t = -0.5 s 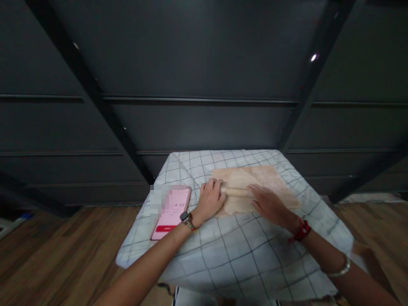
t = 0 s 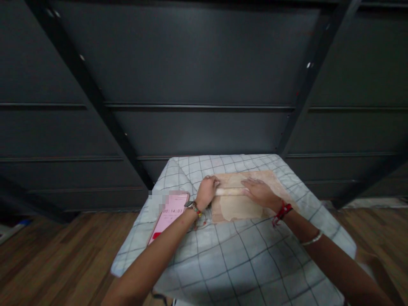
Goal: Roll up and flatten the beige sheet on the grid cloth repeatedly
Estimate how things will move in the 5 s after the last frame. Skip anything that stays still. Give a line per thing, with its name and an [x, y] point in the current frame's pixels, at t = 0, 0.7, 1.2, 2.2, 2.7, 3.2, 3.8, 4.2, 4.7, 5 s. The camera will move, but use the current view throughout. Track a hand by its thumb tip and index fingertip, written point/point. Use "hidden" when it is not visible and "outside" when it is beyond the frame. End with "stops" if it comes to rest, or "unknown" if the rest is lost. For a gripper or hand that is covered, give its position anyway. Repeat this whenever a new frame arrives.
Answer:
left hand: [217, 184]/[219, 185] [212, 184]/[217, 181] [213, 183]/[218, 173] [211, 184]/[218, 181] [212, 181]/[217, 181] [215, 181]/[218, 185] [214, 179]/[218, 181] [213, 182]/[219, 181] [215, 179]/[219, 179] [216, 181]/[222, 178]
right hand: [243, 192]/[241, 185] [243, 191]/[241, 186] [243, 191]/[242, 187] [242, 190]/[242, 187] [241, 186]/[240, 183] [241, 183]/[237, 181] [239, 183]/[236, 180] [240, 192]/[237, 185] [239, 188]/[236, 183] [239, 188]/[237, 182]

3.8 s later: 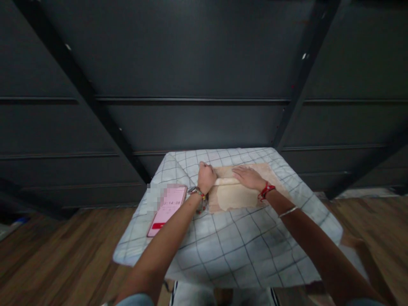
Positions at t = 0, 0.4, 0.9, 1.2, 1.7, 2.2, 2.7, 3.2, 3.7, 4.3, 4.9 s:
wooden rolling pin: [229, 181] [228, 183] [227, 182] [227, 183] [227, 181] [231, 181] [229, 178] [231, 178] [232, 178] [236, 185] [240, 180]
left hand: [210, 172]/[214, 174] [210, 175]/[215, 174] [211, 172]/[216, 172] [212, 174]/[218, 171] [209, 174]/[216, 170] [224, 182]/[220, 180] [213, 172]/[211, 176] [214, 173]/[212, 176] [217, 172]/[214, 176] [226, 173]/[224, 174] [232, 166]/[235, 164]
right hand: [235, 175]/[232, 172] [235, 184]/[232, 177] [235, 180]/[232, 175] [235, 180]/[233, 174] [235, 176]/[232, 173] [235, 174]/[232, 172] [236, 171]/[232, 169] [238, 172]/[235, 168] [239, 172]/[236, 167] [247, 196]/[245, 186] [248, 184]/[245, 176]

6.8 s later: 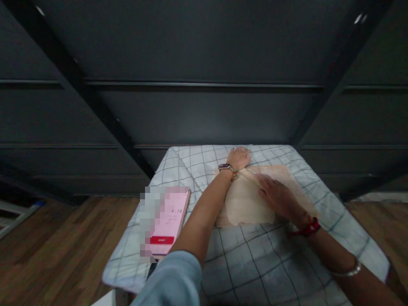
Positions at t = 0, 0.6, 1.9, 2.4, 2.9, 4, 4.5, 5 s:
wooden rolling pin: [251, 177] [257, 174] [253, 179] [259, 175] [259, 180] [263, 180] [268, 181] [247, 188]
left hand: [249, 156]/[251, 154] [254, 149]/[254, 150] [251, 158]/[253, 157] [255, 152]/[256, 153] [249, 168]/[249, 165] [262, 159]/[263, 158] [264, 155]/[263, 154] [239, 180]/[241, 173]
right hand: [261, 190]/[255, 177] [263, 184]/[258, 172] [262, 193]/[256, 177] [267, 183]/[259, 170] unknown

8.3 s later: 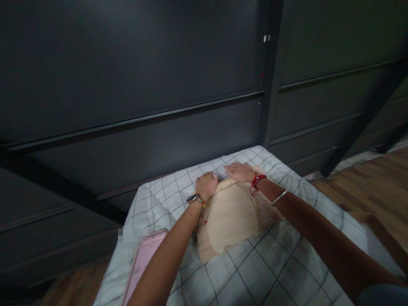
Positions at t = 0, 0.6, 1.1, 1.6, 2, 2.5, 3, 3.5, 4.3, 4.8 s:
wooden rolling pin: [224, 184] [221, 181] [226, 184] [234, 202] [234, 194] [237, 184] [233, 208] [237, 207] [222, 215] [235, 210]
left hand: [215, 176]/[213, 178] [210, 172]/[208, 172] [214, 178]/[213, 179] [219, 201]/[219, 197] [216, 185]/[215, 183] [218, 175]/[216, 175] [217, 206]/[219, 199] [227, 193]/[229, 187] [215, 203]/[220, 192] [226, 197]/[227, 181]

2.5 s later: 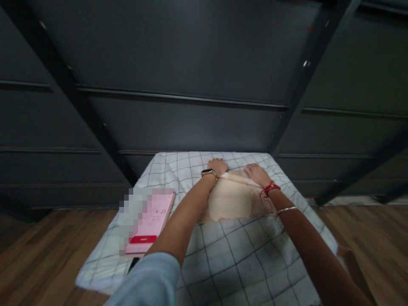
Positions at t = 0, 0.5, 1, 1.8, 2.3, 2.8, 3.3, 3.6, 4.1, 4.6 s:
wooden rolling pin: [239, 178] [232, 194] [235, 195] [222, 196] [233, 197] [223, 200] [219, 202] [236, 196] [226, 197] [219, 197]
left hand: [226, 165]/[223, 165] [220, 187]/[222, 184] [230, 181]/[232, 177] [219, 185]/[224, 178] [228, 184]/[232, 172] unknown
right hand: [246, 170]/[245, 170] [241, 201]/[241, 194] [244, 203]/[238, 195] [226, 228]/[213, 208] [244, 212]/[237, 198] [239, 220]/[231, 205] [237, 223]/[224, 209] [248, 212]/[234, 200] [237, 223]/[224, 209] [230, 222]/[218, 208]

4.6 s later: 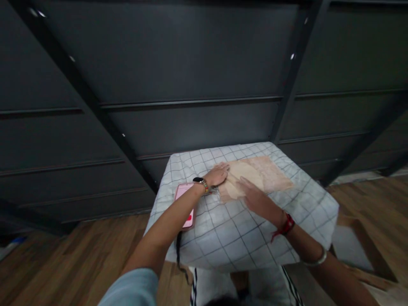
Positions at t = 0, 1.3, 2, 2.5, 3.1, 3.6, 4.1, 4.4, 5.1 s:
wooden rolling pin: [233, 180] [230, 191] [237, 182] [234, 185] [236, 189] [250, 178] [253, 178] [254, 184] [251, 176]
left hand: [228, 172]/[230, 168] [223, 176]/[224, 171] [231, 172]/[230, 171] [222, 178]/[219, 176] [226, 177]/[223, 173] [241, 170]/[241, 167] [243, 167]/[244, 165] [245, 171]/[247, 167] [248, 168]/[246, 167]
right hand: [246, 197]/[235, 188] [247, 208]/[232, 200] [248, 194]/[240, 186] [249, 194]/[245, 189] [252, 199]/[244, 189] [265, 182]/[259, 177] [269, 179]/[263, 174] [269, 193]/[265, 185] [270, 181]/[270, 177]

